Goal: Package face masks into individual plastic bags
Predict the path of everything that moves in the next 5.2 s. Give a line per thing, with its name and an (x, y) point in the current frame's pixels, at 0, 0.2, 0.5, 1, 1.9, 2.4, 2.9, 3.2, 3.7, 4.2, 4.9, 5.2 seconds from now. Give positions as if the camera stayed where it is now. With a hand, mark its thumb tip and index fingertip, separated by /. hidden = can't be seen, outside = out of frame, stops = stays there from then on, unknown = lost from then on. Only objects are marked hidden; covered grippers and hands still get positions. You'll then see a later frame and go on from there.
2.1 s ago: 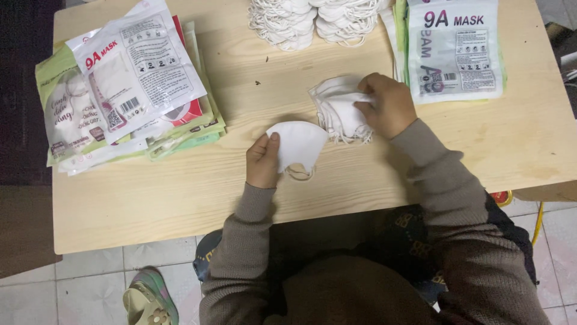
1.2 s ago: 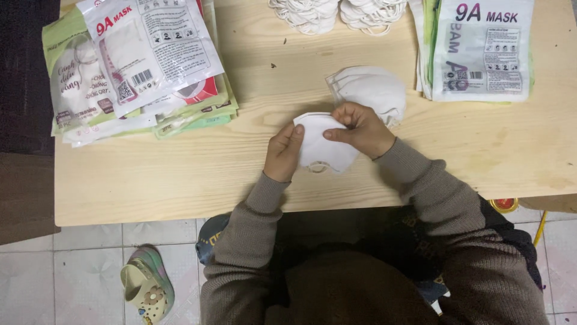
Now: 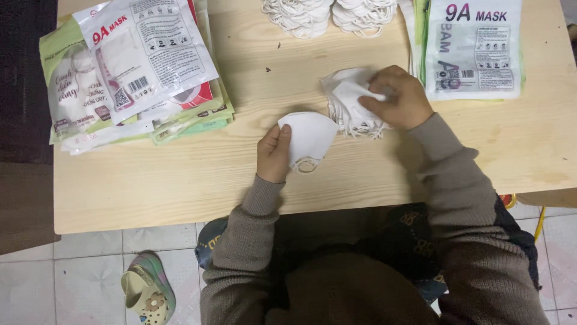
white folded face mask: (358, 99) (344, 114) (316, 134) (317, 135) (316, 142) hidden hidden hidden hidden hidden hidden hidden
white folded face mask: hidden hidden (361, 94) (361, 94) (361, 94) (361, 94) (361, 103) (345, 131) (322, 136) (326, 132) (319, 141) hidden
left hand: (284, 125)/(292, 120) (283, 125)/(291, 119) (291, 128)/(300, 123) (292, 127)/(302, 121) (296, 131)/(304, 123) (290, 128)/(297, 122) (286, 127)/(290, 120) (283, 127)/(289, 119) (290, 126)/(301, 119) (282, 125)/(292, 119) (293, 129)/(301, 123) (290, 126)/(296, 120)
right hand: (360, 101)/(370, 92) (349, 125)/(353, 106) (317, 144)/(313, 115) (319, 139)/(324, 126) (320, 134)/(320, 129) (357, 102)/(370, 71) (372, 86)/(378, 78) (352, 111)/(356, 98) (333, 120)/(338, 111) (342, 111)/(345, 104) (329, 118)/(329, 111) (361, 101)/(371, 70)

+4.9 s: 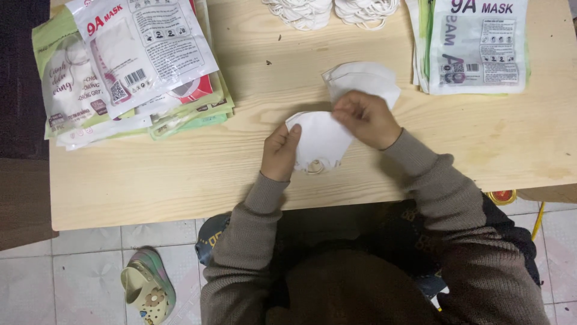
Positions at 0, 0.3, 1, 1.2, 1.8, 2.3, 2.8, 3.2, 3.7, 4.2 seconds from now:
stack of white face masks: (318, 140) (316, 137) (312, 135) (304, 133) (298, 134) (313, 139) (315, 137) (317, 138) (315, 135) (305, 137)
white folded face mask: (364, 82) (364, 82) (359, 94) (356, 101) (339, 134) (317, 136) (320, 136) (317, 138) hidden hidden
white folded face mask: hidden hidden hidden hidden (362, 81) (362, 81) (362, 81) (362, 81) (356, 89) (335, 121)
left hand: (293, 125)/(301, 119) (290, 122)/(296, 115) (288, 123)/(295, 115) (285, 122)/(292, 115) (282, 118)/(287, 110) (290, 118)/(297, 111) (285, 117)/(291, 109) (299, 126)/(301, 116) (292, 122)/(294, 114) (287, 120)/(290, 110)
right hand: (330, 114)/(330, 106) (362, 96)/(372, 65) (378, 76)/(380, 73) (373, 84)/(382, 79) (348, 107)/(353, 100) (329, 117)/(332, 111) (332, 116)/(334, 108) (327, 119)/(329, 109) (368, 92)/(376, 67) (346, 105)/(348, 97)

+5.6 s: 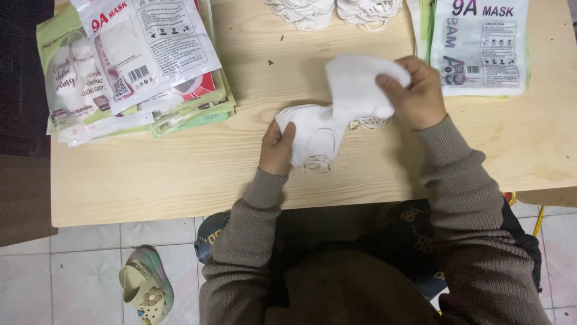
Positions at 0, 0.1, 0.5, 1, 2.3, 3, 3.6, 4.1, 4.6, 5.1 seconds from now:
stack of white face masks: (311, 135) (307, 136) (312, 139) (316, 160) (317, 140) (321, 149) (313, 159) (315, 163) stops
white folded face mask: (362, 87) (345, 108) (314, 136) hidden hidden hidden hidden hidden hidden hidden
left hand: (292, 124)/(293, 111) (289, 121)/(291, 109) (292, 127)/(287, 112) (277, 135)/(290, 125) (301, 133)/(301, 123) (294, 123)/(299, 106) (285, 127)/(295, 124) (288, 127)/(298, 124) (294, 125)/(304, 122) (297, 123)/(308, 120)
right hand: (379, 77)/(383, 74) (353, 96)/(359, 90) (337, 121)/(328, 103) (323, 158)/(320, 140) (346, 142)/(333, 116) (324, 160)/(328, 136) (327, 162)/(322, 145) (329, 158)/(324, 132) (331, 151)/(326, 132) (329, 155)/(323, 140)

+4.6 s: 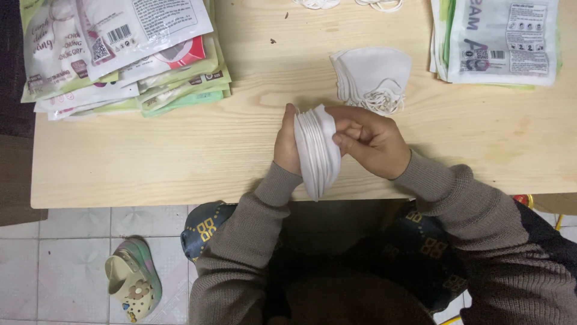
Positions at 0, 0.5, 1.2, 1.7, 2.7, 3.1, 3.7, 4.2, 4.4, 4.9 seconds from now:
stack of white face masks: (316, 150) (318, 149) (321, 150) (322, 150) (322, 152) (323, 152) (323, 153) (324, 152) (325, 149) (317, 116)
left hand: (292, 109)/(305, 108) (296, 106)/(310, 106) (292, 110)/(305, 109) (294, 103)/(307, 106) (293, 109)/(305, 111) (294, 107)/(307, 111) (294, 109)/(304, 113) (299, 107)/(311, 111) (300, 108)/(308, 110) (316, 129)/(308, 101)
right hand: (331, 135)/(327, 113) (330, 140)/(323, 123) (338, 129)/(333, 108) (335, 130)/(329, 107) (334, 140)/(328, 126) (333, 137)/(324, 125) (338, 132)/(328, 113) (327, 147)/(329, 111) (335, 139)/(336, 103) (349, 114)/(357, 78)

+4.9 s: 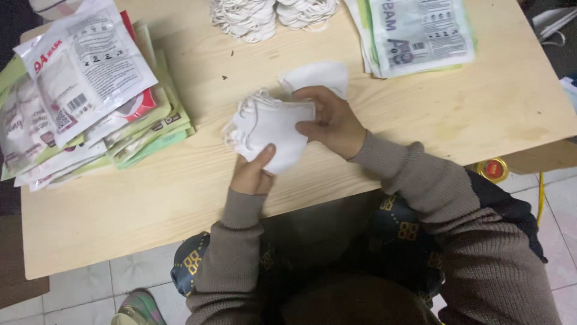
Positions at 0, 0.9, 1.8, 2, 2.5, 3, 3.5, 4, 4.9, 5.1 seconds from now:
stack of white face masks: (271, 133) (207, 138) (156, 149) (136, 157) (127, 167) (297, 152) (344, 91) (306, 130) (298, 147) (301, 147)
white 9A mask plastic bag: (418, 27) (429, 23) (406, 17) (332, 84) (248, 170) (248, 170) (276, 163) (258, 157) (245, 178) (245, 179)
left hand: (274, 145)/(265, 122) (230, 164)/(206, 138) (190, 171)/(166, 156) (172, 178)/(147, 160) (165, 185)/(139, 164) (302, 177)/(288, 141) (322, 131)/(290, 108) (288, 156)/(277, 151) (267, 157)/(261, 150) (272, 158)/(265, 149)
right hand: (297, 125)/(296, 93) (412, 73)/(393, 48) (417, 48)/(418, 46) (361, 89)/(332, 64) (217, 160)/(201, 129) (315, 165)/(302, 148) (357, 105)/(351, 89) (321, 141)/(316, 118) (307, 169)/(302, 148) (309, 159)/(306, 138)

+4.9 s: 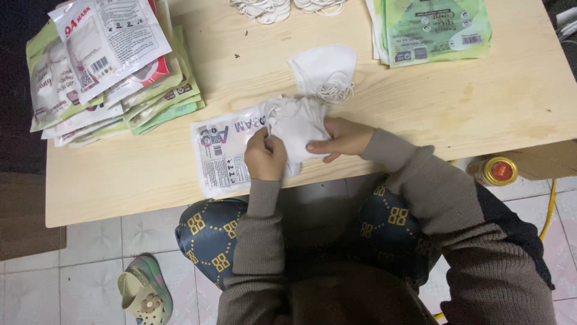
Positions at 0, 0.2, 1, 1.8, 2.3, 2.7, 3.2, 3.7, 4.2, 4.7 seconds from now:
stack of white face masks: (297, 127) (301, 127) (293, 134) (296, 138) (271, 139) (264, 141) (263, 146) (256, 144) stops
white 9A mask plastic bag: (243, 151) (243, 152) (234, 152) (242, 151) (258, 154) (270, 157) (271, 159) (263, 156) (262, 158) (256, 159)
left hand: (269, 137)/(264, 130) (274, 138)/(268, 129) (270, 137)/(263, 128) (276, 140)/(271, 131) (289, 144)/(286, 133) (300, 148)/(298, 136) (298, 146)/(295, 136) (320, 175)/(299, 157) (306, 190)/(299, 169) (300, 186)/(297, 168)
right hand: (303, 147)/(302, 129) (306, 138)/(307, 120) (296, 148)/(296, 134) (303, 144)/(304, 136) (302, 147)/(302, 146) (295, 146)/(295, 143) (291, 148)/(287, 140) (311, 136)/(293, 131) (300, 138)/(287, 133) (305, 153)/(298, 151)

